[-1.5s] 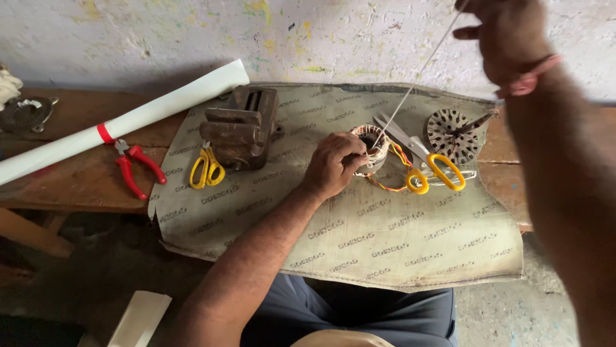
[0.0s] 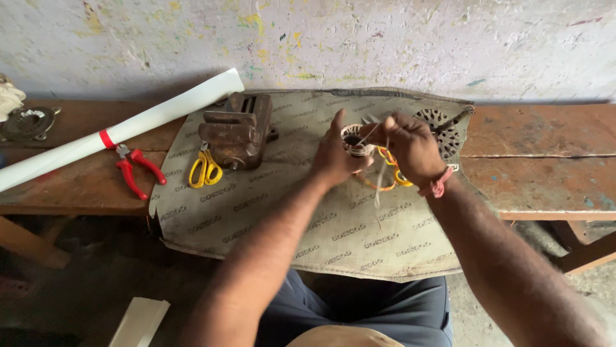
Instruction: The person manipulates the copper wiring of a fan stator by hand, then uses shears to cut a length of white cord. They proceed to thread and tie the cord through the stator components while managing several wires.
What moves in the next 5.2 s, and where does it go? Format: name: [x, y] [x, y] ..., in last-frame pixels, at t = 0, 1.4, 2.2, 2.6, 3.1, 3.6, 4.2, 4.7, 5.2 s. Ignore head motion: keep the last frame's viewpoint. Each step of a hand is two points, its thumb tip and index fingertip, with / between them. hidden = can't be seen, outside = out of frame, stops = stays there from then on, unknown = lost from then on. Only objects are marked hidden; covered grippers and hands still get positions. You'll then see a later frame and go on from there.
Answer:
length of white lacing cord: [380, 175] [371, 160] [369, 153] [367, 149] [354, 158] [374, 167] [369, 164] [369, 166] [358, 165]
left hand: [372, 160]/[339, 110] [355, 170]/[353, 140] [354, 165]/[352, 147] [353, 165]/[351, 146] [347, 154]/[347, 141] [349, 152]/[349, 142] [359, 153]/[354, 151] [363, 152]/[358, 149] [348, 168]/[338, 161]
right hand: [389, 118]/[376, 128] [360, 100]/[362, 117] [370, 93]/[370, 111] [368, 92]/[367, 107] [352, 131]/[350, 145] [337, 186]/[338, 178] [332, 192]/[335, 182] [333, 193]/[338, 187] [370, 190]/[363, 189]

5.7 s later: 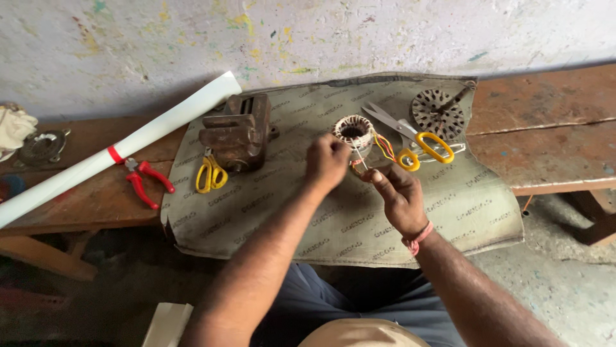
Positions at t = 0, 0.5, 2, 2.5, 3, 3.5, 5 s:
length of white lacing cord: [360, 157] [361, 156] [345, 180] [349, 175] [352, 194] [340, 194] [360, 203]
left hand: [346, 145]/[343, 148] [355, 155]/[340, 153] [330, 153]/[334, 150] [338, 166]/[347, 165] [340, 163]/[348, 162] [346, 165]/[347, 170] [340, 160]/[341, 158]
right hand: [375, 176]/[369, 176] [382, 168]/[373, 175] [347, 245]/[332, 238] [404, 172]/[400, 167] [377, 157]/[377, 151] [348, 180]/[349, 174] [381, 171]/[383, 175]

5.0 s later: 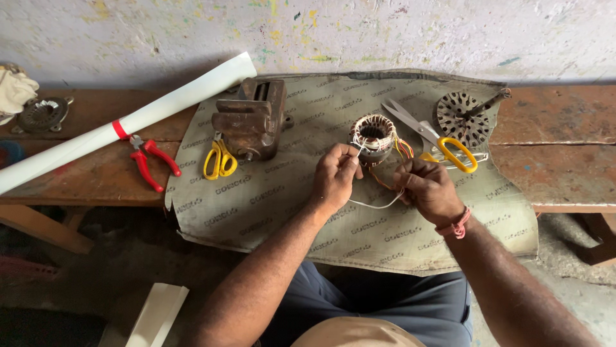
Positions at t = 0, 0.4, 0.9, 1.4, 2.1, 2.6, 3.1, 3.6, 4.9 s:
length of white lacing cord: [372, 206] [372, 204] [371, 205] [365, 203] [372, 206] [369, 198] [361, 157] [365, 164] [361, 171]
left hand: [355, 159]/[357, 157] [356, 159]/[358, 157] [360, 161]/[362, 158] [358, 160]/[361, 155] [357, 164]/[360, 160] [356, 163]/[359, 159] [359, 162]/[357, 158] [357, 151]/[365, 133] [363, 147]/[361, 141]
right hand: [399, 175]/[400, 179] [402, 169]/[403, 173] [381, 171]/[383, 164] [370, 160]/[376, 157] [372, 136]/[367, 138] [369, 128]/[373, 128] [375, 147]/[366, 140] [376, 136]/[376, 132] [383, 125]/[381, 120]

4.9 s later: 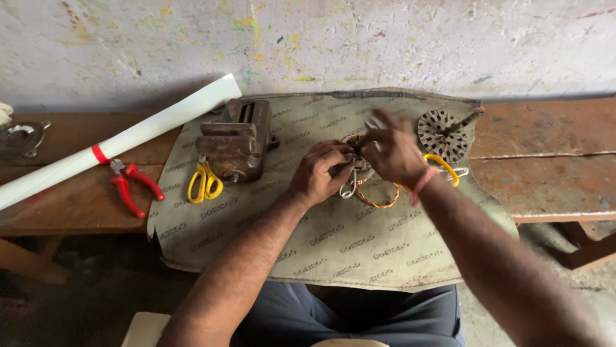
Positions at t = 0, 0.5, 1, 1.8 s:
length of white lacing cord: [349, 188] [360, 169] [380, 135] [356, 148]
left hand: [351, 165]/[348, 159] [351, 166]/[348, 157] [351, 166]/[347, 158] [354, 178]/[351, 155]
right hand: [369, 143]/[367, 138] [364, 135]/[360, 121] [382, 133]/[388, 130] [366, 104]/[361, 118]

